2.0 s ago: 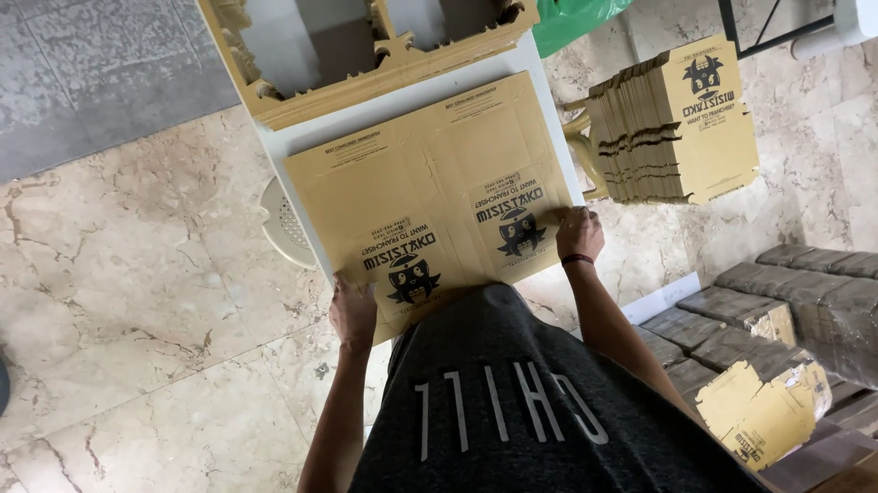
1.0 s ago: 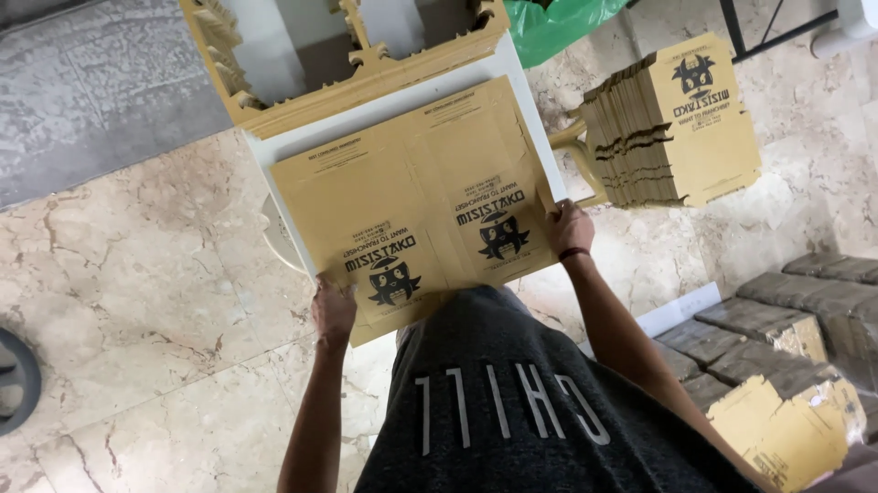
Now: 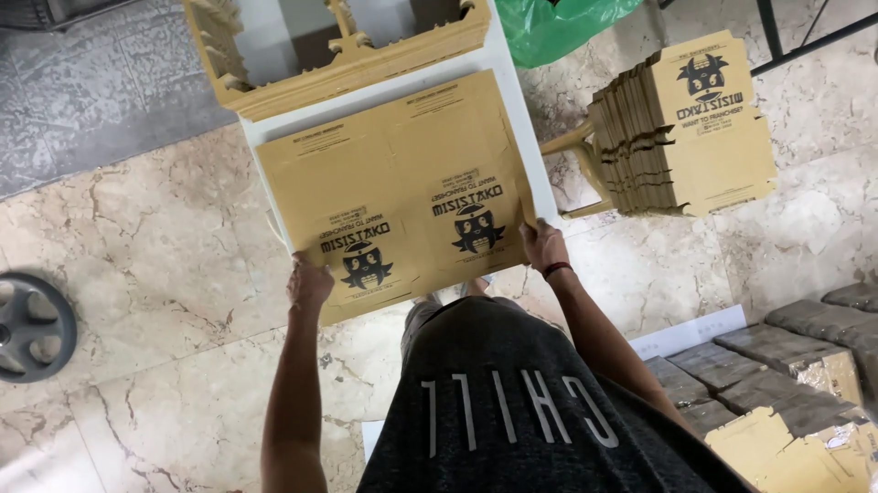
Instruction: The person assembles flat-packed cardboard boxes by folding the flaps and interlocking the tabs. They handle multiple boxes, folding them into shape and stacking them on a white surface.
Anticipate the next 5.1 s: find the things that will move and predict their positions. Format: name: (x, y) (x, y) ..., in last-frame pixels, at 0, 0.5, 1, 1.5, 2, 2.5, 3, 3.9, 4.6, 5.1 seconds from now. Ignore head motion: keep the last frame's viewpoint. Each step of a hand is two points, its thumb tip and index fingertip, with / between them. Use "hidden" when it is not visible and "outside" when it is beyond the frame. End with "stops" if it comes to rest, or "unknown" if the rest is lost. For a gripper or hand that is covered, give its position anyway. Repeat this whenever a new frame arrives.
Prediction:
printed brown die-cut cardboard sheets: (399, 196) (399, 196) (400, 201) (398, 199) (396, 197) (393, 191) (392, 196) (393, 197) (392, 195) (401, 220)
left hand: (327, 268)/(298, 256) (321, 267)/(293, 257) (323, 269)/(291, 256) (327, 272)/(297, 257) (324, 274)/(294, 257) (323, 272)/(292, 256) (322, 273)/(291, 257) (321, 274)/(291, 258) (319, 273)/(291, 256) (307, 284)/(295, 266)
right hand: (520, 223)/(528, 227) (534, 223)/(546, 214) (535, 222)/(545, 222) (534, 224)/(545, 216) (537, 229)/(550, 219) (532, 220)/(547, 218) (533, 227)/(546, 221) (528, 223)/(551, 217) (513, 234)/(521, 235) (518, 264)/(527, 267)

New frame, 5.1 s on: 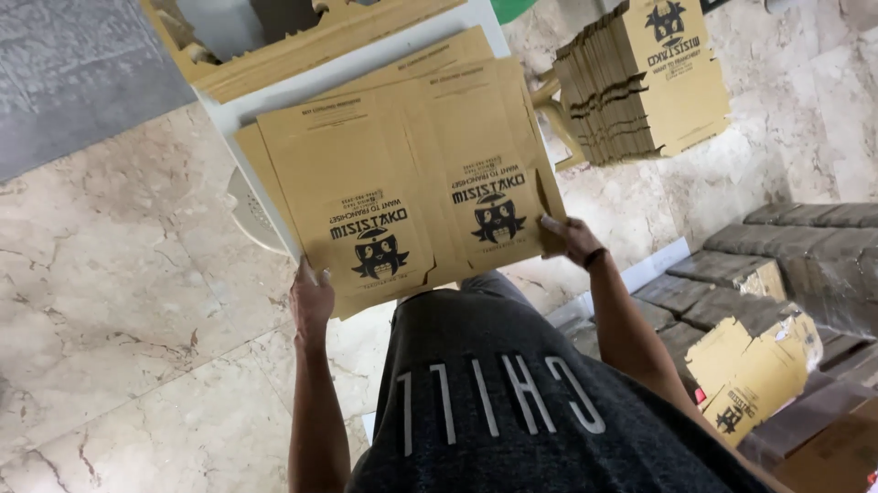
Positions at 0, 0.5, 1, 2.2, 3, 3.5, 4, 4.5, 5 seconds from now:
printed brown die-cut cardboard sheets: (414, 189) (415, 202) (418, 182) (430, 163) (411, 172) (415, 166) (410, 161) (407, 161) (408, 148)
left hand: (328, 272)/(307, 255) (338, 319)/(332, 303) (522, 223)/(518, 169) (523, 196)/(511, 128) (497, 145)/(467, 93) (481, 151)/(478, 95) (489, 154)/(491, 89) (482, 151)/(497, 109) (475, 65)/(474, 63)
right hand: (537, 217)/(540, 220) (540, 223)/(538, 226) (531, 224)/(529, 240) (533, 174)/(537, 197) (523, 151)/(519, 168) (523, 135)/(520, 148) (518, 99)/(518, 133) (504, 106)/(521, 124) (499, 63)/(492, 77)

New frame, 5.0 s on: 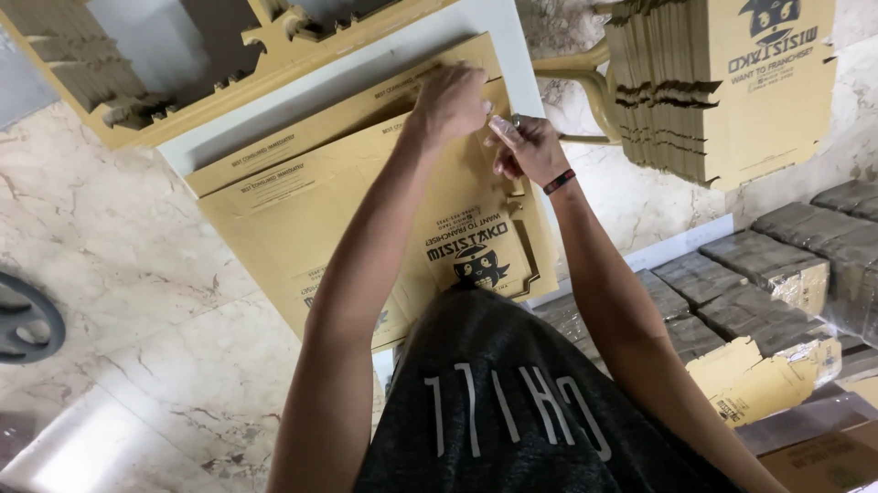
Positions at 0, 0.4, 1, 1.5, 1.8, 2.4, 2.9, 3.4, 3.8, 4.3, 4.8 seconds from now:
printed brown die-cut cardboard sheets: (381, 222) (383, 232) (383, 232) (381, 232) (378, 234) (385, 251) (393, 241) (384, 252) (383, 256) (386, 249) (389, 245)
left hand: (473, 109)/(472, 106) (478, 133)/(482, 105) (472, 126)/(471, 123) (482, 128)/(485, 120) (483, 128)/(495, 103) (430, 214)/(446, 158) (432, 220)/(448, 155) (424, 230)/(442, 193) (389, 338)/(400, 316) (376, 336)/(392, 295) (359, 330)/(385, 294)
right hand: (498, 127)/(488, 141) (491, 128)/(483, 152) (481, 120)/(482, 145) (473, 141)/(487, 151) (480, 129)/(483, 152) (444, 150)/(456, 174) (502, 94)/(516, 96) (547, 302)/(543, 297) (371, 355)/(380, 340) (387, 346)/(397, 348) (384, 339)/(354, 346)

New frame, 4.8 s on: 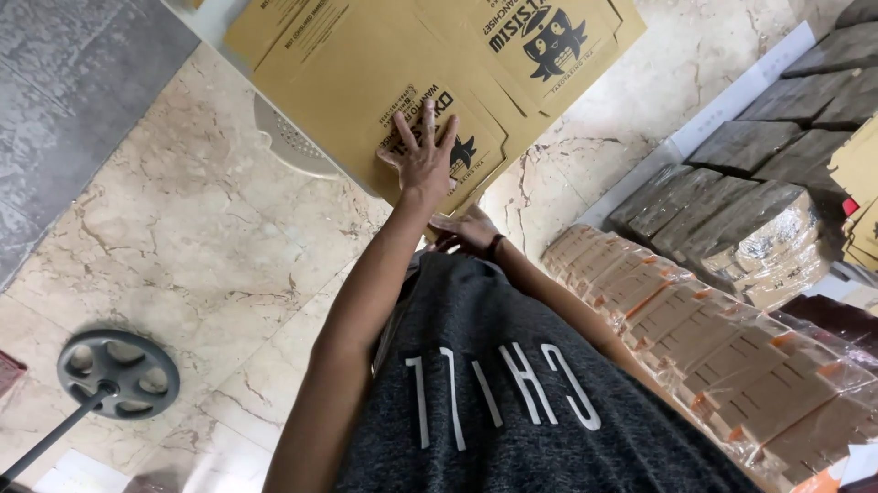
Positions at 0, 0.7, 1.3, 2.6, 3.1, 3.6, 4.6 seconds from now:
printed brown die-cut cardboard sheets: (442, 71) (437, 35) (459, 17) (430, 44) (428, 37) (435, 33) (432, 27)
left hand: (439, 178)/(454, 118) (415, 211)/(416, 224) (376, 143)/(424, 163) (352, 146)/(389, 156) (365, 139)/(391, 147) (358, 146)/(384, 145) (328, 140)/(360, 141)
right hand: (468, 201)/(440, 228) (451, 231)/(470, 241) (440, 167)/(460, 168) (366, 146)/(404, 153) (362, 135)/(399, 127) (371, 148)/(398, 129) (375, 151)/(394, 152)

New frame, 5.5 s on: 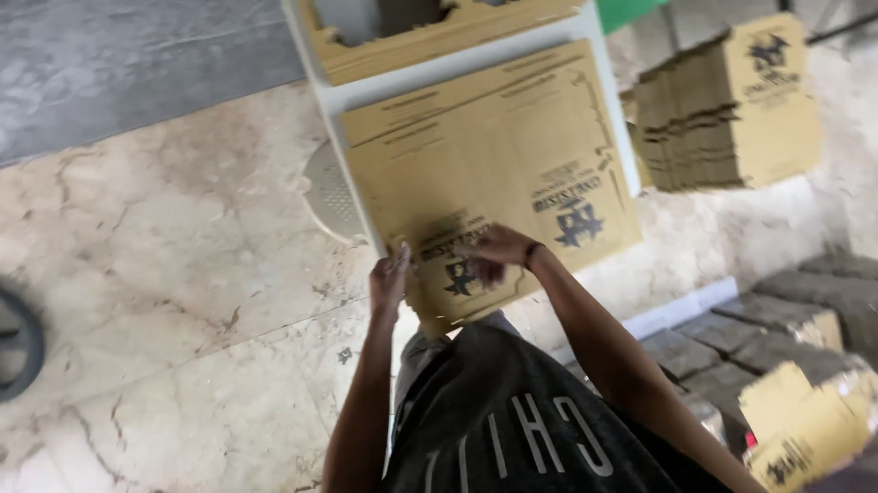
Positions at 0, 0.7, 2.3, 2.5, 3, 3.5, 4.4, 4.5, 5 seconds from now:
printed brown die-cut cardboard sheets: (494, 196) (500, 223) (479, 213) (477, 202) (483, 202) (483, 181) (490, 174) stops
left hand: (407, 244)/(400, 261) (461, 336)/(451, 335) (454, 321)/(443, 316) (374, 317)/(343, 315) (401, 308)/(382, 293) (601, 231)/(570, 188) (604, 247)/(583, 183) (604, 249)/(585, 183) (588, 237)/(586, 186)
right hand: (452, 249)/(471, 273) (519, 297)/(510, 293) (601, 266)/(603, 264) (588, 272)/(589, 266) (618, 243)/(618, 238) (613, 245)/(612, 239) (611, 246)/(608, 243) (603, 246)/(603, 244) (624, 244)/(620, 246)

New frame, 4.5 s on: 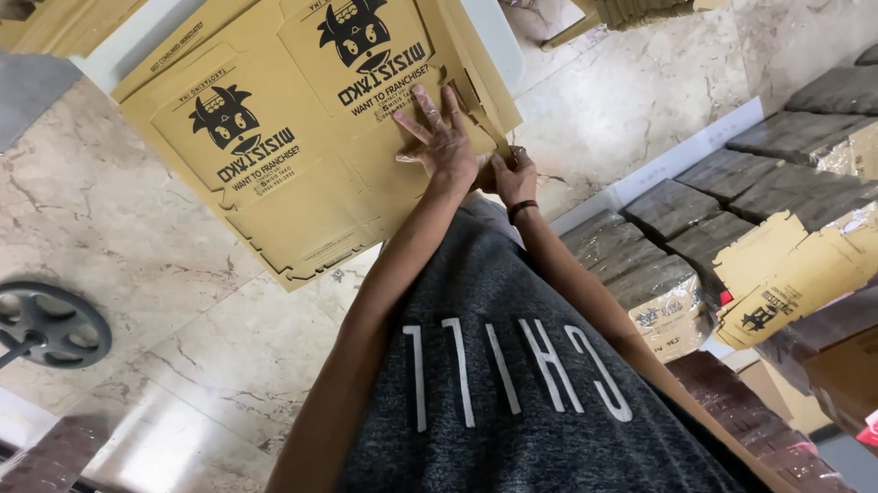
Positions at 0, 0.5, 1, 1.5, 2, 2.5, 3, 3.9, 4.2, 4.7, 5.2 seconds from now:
printed brown die-cut cardboard sheets: (316, 112) (311, 108) (309, 100) (315, 111) (318, 118) (310, 150) (336, 121) (362, 118) (357, 119) (359, 119) (354, 112)
left hand: (485, 163)/(440, 87) (463, 154)/(446, 89) (471, 155)/(461, 82) (462, 158)/(461, 98) (335, 183)/(312, 149) (258, 282)/(260, 281) (296, 245)/(278, 236) (414, 175)/(469, 160) (412, 176)/(458, 148) (397, 172)/(451, 144) (411, 187)/(454, 145)
right hand: (495, 153)/(497, 148) (494, 160)/(509, 151) (485, 153)/(498, 174) (502, 145)/(503, 167) (416, 208)/(423, 228) (407, 218)/(415, 239) (442, 182)/(446, 197) (437, 186)/(435, 212) (408, 213)/(409, 228) (411, 199)/(406, 218) (414, 194)/(415, 216)

